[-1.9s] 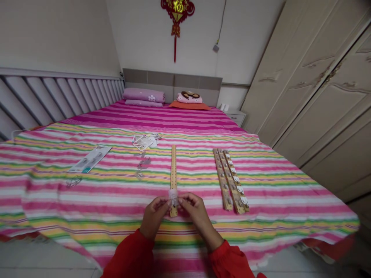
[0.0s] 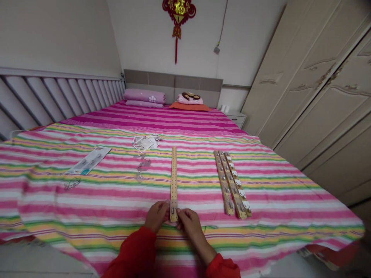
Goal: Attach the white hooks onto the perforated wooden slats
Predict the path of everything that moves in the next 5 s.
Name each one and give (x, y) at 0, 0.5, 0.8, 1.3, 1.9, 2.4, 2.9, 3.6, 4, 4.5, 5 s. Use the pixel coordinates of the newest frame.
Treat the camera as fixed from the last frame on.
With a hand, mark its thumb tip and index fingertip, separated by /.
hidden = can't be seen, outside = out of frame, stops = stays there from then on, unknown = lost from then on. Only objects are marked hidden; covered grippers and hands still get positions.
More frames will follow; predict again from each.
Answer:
clear adhesive hook: (139, 178) (139, 178) (139, 178) (139, 178) (140, 175) (166, 189) (174, 199) (174, 189) (174, 190) stops
left hand: (172, 200)/(170, 207) (176, 196)/(169, 207) (174, 195)/(169, 207) (133, 182)/(139, 175) (142, 178)/(140, 176) (165, 192)/(165, 189) (172, 197)/(175, 197) (174, 184)/(172, 184) (174, 186)/(171, 187) stops
right hand: (177, 207)/(178, 216) (176, 209)/(176, 219) (176, 209)/(176, 220) (182, 207)/(180, 218) (185, 200)/(183, 208) (180, 195)/(180, 195) (178, 198)/(174, 198) (176, 188)/(179, 192) stops

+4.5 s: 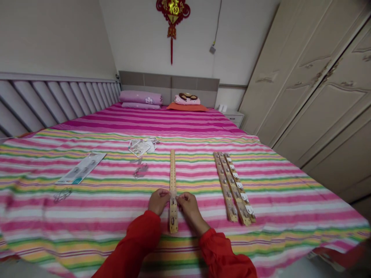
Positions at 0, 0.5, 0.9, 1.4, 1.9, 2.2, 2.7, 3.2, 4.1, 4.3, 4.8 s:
clear adhesive hook: hidden hidden hidden hidden hidden (141, 169) (142, 172) (143, 178) (142, 179) (149, 177) (170, 192)
left hand: (173, 194)/(169, 194) (173, 194)/(169, 195) (172, 193)/(168, 194) (172, 191)/(166, 195) (163, 184)/(161, 191) (138, 180)/(139, 176) (139, 175)/(137, 176) (140, 178)/(139, 177) (142, 173)/(138, 177) (149, 175)/(146, 177) (169, 187)/(166, 189)
right hand: (176, 196)/(179, 201) (176, 196)/(179, 201) (175, 199)/(178, 200) (176, 201)/(178, 198) (176, 199)/(179, 198) (177, 198)/(179, 199) (178, 197)/(179, 200) (180, 195)/(181, 198) (179, 195)/(180, 199) (177, 193)/(178, 196) (174, 195)/(176, 184)

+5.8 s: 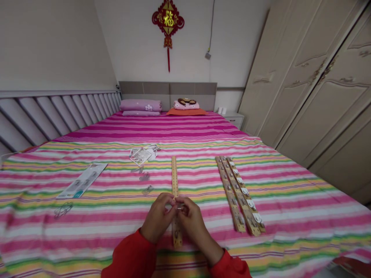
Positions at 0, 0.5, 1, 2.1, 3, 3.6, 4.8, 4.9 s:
clear adhesive hook: (174, 205) (177, 205) (177, 207) (178, 204) (177, 202) (176, 197) (178, 191) (178, 190)
left hand: (175, 205)/(175, 207) (172, 209)/(171, 206) (174, 209)/(173, 209) (170, 212)/(177, 209) (176, 205)/(175, 204) (174, 196)/(173, 194) (176, 184)/(175, 182) (177, 186)/(175, 185)
right hand: (177, 210)/(174, 201) (183, 204)/(183, 199) (182, 203)/(184, 193) (183, 201)/(182, 204) (182, 196)/(183, 199) (181, 191)/(181, 193) stops

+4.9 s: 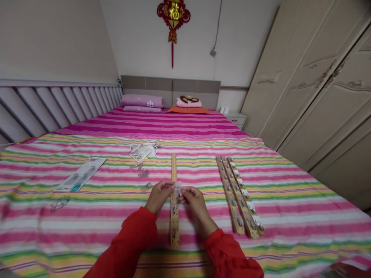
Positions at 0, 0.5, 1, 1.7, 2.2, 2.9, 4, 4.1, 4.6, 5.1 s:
clear adhesive hook: (147, 186) (147, 186) (147, 186) (147, 186) (147, 186) (147, 186) (172, 184) (174, 188) (174, 190) (175, 176)
left hand: (176, 185)/(175, 183) (175, 186)/(172, 186) (174, 187)/(171, 188) (174, 188)/(169, 188) (172, 185)/(169, 188) (143, 193)/(147, 188) (168, 190)/(169, 189) (170, 193)/(172, 191) (176, 193)/(176, 195) (175, 175)/(172, 176)
right hand: (181, 189)/(181, 190) (178, 190)/(178, 192) (178, 191)/(178, 192) (177, 193)/(180, 191) (177, 196)/(179, 192) (180, 193)/(180, 192) (179, 184)/(175, 183) (179, 184)/(175, 184) (178, 187)/(178, 190) (178, 176)/(179, 176)

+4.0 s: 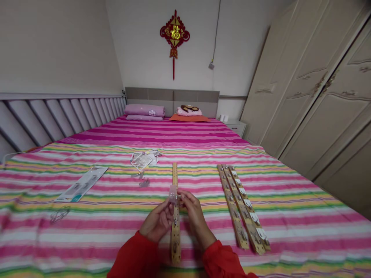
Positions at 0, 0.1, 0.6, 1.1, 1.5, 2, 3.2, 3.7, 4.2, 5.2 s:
perforated wooden slat: (176, 208) (176, 208) (176, 208) (176, 208) (176, 208) (176, 208) (176, 208) (176, 208) (177, 227) (177, 228)
clear adhesive hook: (173, 194) (175, 198) (175, 200) (176, 184) (175, 185) (175, 186) (175, 186) (176, 213) stops
left hand: (169, 200)/(170, 199) (172, 203)/(173, 201) (177, 203)/(177, 205) (176, 184)/(173, 185) (174, 185)/(172, 186) (173, 187)/(172, 188) (174, 185)/(171, 189) (171, 183)/(173, 189) unknown
right hand: (180, 194)/(177, 192) (181, 194)/(176, 194) (179, 196)/(179, 200) (179, 186)/(181, 185) (178, 187)/(179, 188) (178, 188)/(179, 189) (178, 191)/(181, 188) (178, 192)/(177, 190) (179, 210)/(175, 208) (182, 208)/(182, 216)

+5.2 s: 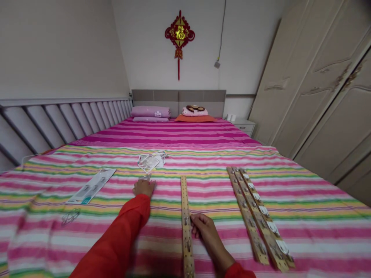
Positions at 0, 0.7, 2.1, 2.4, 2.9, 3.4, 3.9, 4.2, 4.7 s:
clear adhesive hook: (147, 180) (150, 186) (188, 215) (187, 205) (186, 201) stops
left hand: (154, 181)/(150, 185) (156, 181)/(153, 185) (187, 215)/(185, 207) (188, 204)/(186, 201) (186, 197)/(182, 197) (184, 196)/(181, 198) stops
right hand: (191, 214)/(192, 223) (192, 213)/(192, 222) (196, 216)/(198, 208) (192, 209)/(192, 206) (188, 200)/(190, 200) (189, 200)/(190, 201) (188, 201)/(189, 202) (188, 202)/(190, 200) (188, 205)/(190, 199)

